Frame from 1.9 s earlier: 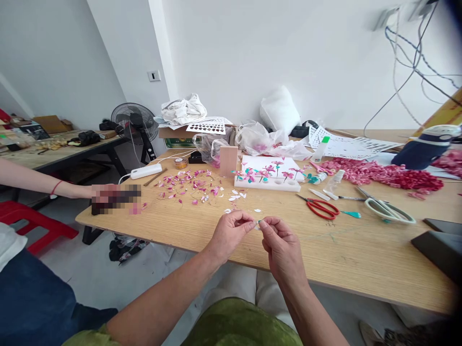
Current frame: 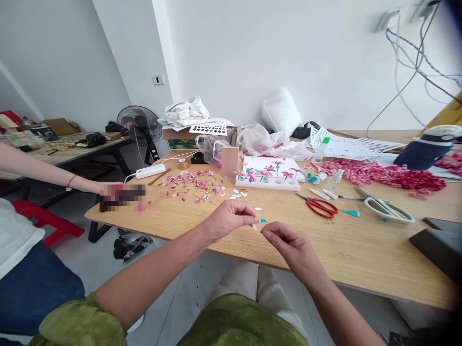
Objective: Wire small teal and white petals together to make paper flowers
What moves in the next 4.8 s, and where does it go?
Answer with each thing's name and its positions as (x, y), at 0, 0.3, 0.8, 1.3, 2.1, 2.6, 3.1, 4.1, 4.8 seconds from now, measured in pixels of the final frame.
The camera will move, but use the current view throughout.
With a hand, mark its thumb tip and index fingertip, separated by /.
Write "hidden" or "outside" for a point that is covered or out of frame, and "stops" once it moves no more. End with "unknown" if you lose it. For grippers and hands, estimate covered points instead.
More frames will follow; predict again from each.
teal and white wired petal sprig: (258, 223) (259, 232) (257, 221) (261, 227) (255, 220) (261, 232) (260, 232) (255, 223) (256, 219)
left hand: (260, 221)/(259, 224) (259, 229)/(262, 236) (258, 219)/(258, 223) (264, 226)/(264, 229) (256, 219)/(256, 222) (261, 229)/(262, 234) (259, 229)/(262, 235) (257, 221)/(256, 225) (258, 217)/(257, 221)
right hand: (265, 233)/(264, 239) (272, 241)/(266, 245) (263, 240)/(259, 244) (267, 227)/(265, 234) (259, 233)/(256, 239) (265, 222)/(264, 230) (271, 227)/(267, 233) (260, 229)/(258, 237) (258, 226)/(257, 234)

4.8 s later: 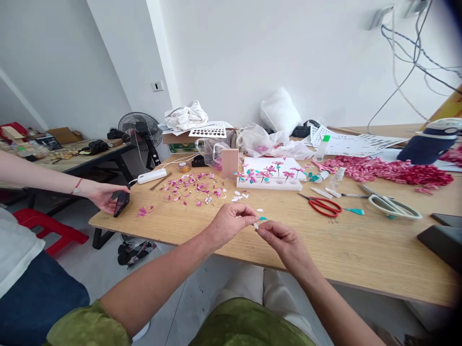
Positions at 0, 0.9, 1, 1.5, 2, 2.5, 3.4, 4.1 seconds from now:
teal and white wired petal sprig: (258, 221) (255, 212) (257, 217) (259, 215) (267, 228) (266, 224) (270, 225) (267, 221)
left hand: (259, 219)/(259, 223) (255, 212)/(255, 218) (256, 216)/(257, 223) (258, 213)/(258, 217) (267, 227)/(268, 232) (268, 222)/(268, 229) (269, 223)/(270, 229) (269, 218)/(268, 224)
right hand: (261, 228)/(259, 236) (257, 232)/(256, 240) (261, 233)/(259, 242) (261, 224)/(261, 233) (269, 216)/(268, 225) (268, 215)/(268, 223) (274, 215)/(274, 224) (272, 220)/(271, 229)

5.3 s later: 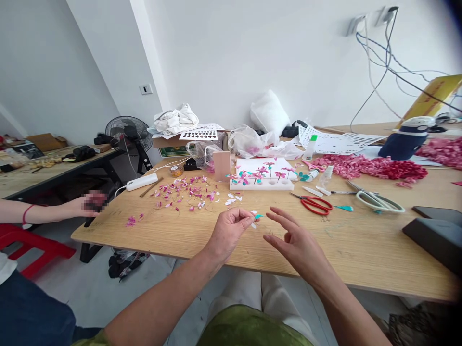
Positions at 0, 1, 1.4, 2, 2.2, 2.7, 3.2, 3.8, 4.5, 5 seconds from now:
teal and white wired petal sprig: (256, 219) (259, 218) (258, 221) (259, 220) (258, 221) (259, 222) (259, 222) (258, 222) (247, 216) (258, 234)
left hand: (258, 217)/(257, 222) (255, 218)/(257, 223) (256, 221)/(257, 227) (255, 218)/(263, 224) (254, 219)/(261, 222) (258, 218)/(261, 232) (258, 220)/(261, 228) (255, 220)/(258, 227) (244, 216)/(245, 224) (255, 230)/(254, 238)
right hand: (264, 231)/(261, 217) (259, 217)/(262, 223) (259, 218)/(264, 224) (261, 217)/(264, 221) (259, 219)/(263, 222) (260, 219)/(263, 223) (261, 219)/(264, 222) (259, 219)/(263, 221) (252, 228)/(252, 233) (258, 218)/(260, 226)

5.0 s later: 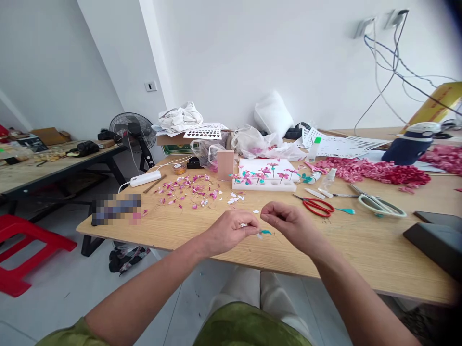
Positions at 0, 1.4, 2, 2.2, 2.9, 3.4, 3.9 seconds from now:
teal and white wired petal sprig: (262, 233) (250, 212) (253, 216) (256, 214) (259, 214) (255, 214) (261, 230)
left hand: (260, 228)/(258, 236) (248, 209)/(246, 218) (251, 210)/(250, 220) (255, 210)/(254, 219) (259, 212)/(259, 219) (255, 212)/(255, 219) (260, 225)/(262, 234)
right hand: (263, 218)/(264, 225) (264, 231)/(258, 235) (270, 230)/(265, 236) (266, 228)/(262, 234) (261, 225)/(262, 232) (258, 223)/(256, 231) (264, 214)/(266, 222)

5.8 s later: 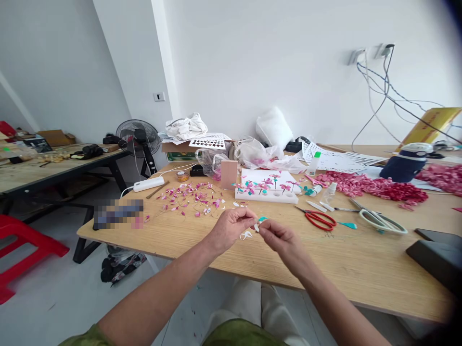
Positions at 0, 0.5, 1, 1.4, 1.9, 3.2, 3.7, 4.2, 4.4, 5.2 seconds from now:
left hand: (258, 221)/(257, 230) (263, 226)/(265, 233) (261, 215)/(259, 222) (262, 216)/(262, 224) (255, 213)/(254, 220) (257, 215)/(258, 222) (259, 218)/(259, 226) (258, 221)/(262, 225) (258, 221)/(261, 225) (252, 227)/(255, 223)
right hand: (260, 230)/(259, 239) (265, 220)/(268, 230) (263, 227)/(261, 233) (264, 220)/(261, 220) (258, 220)/(255, 222) (261, 217)/(258, 219) (262, 218)/(262, 220) stops

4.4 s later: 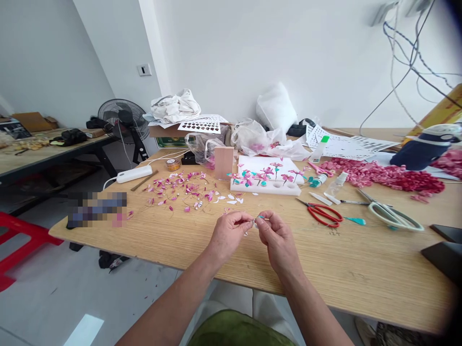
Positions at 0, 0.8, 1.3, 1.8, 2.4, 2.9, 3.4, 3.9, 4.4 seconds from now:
teal and white wired petal sprig: (256, 221) (256, 222) (254, 223) (254, 223) (253, 224) (253, 224) (251, 226) (246, 225) (261, 252)
left hand: (255, 223)/(258, 226) (247, 228)/(251, 223) (244, 225)/(250, 225) (249, 229)/(253, 225) (249, 226)/(254, 223) (252, 225)/(254, 224) (248, 225)/(252, 228) (240, 225)/(245, 229) (256, 245)/(260, 252)
right hand: (258, 219)/(259, 221) (258, 218)/(260, 223) (256, 219)/(258, 226) (257, 220)/(258, 226) (257, 220)/(257, 226) (256, 221)/(256, 226) (254, 222)/(254, 226) (248, 231)/(248, 237) (262, 230)/(264, 239)

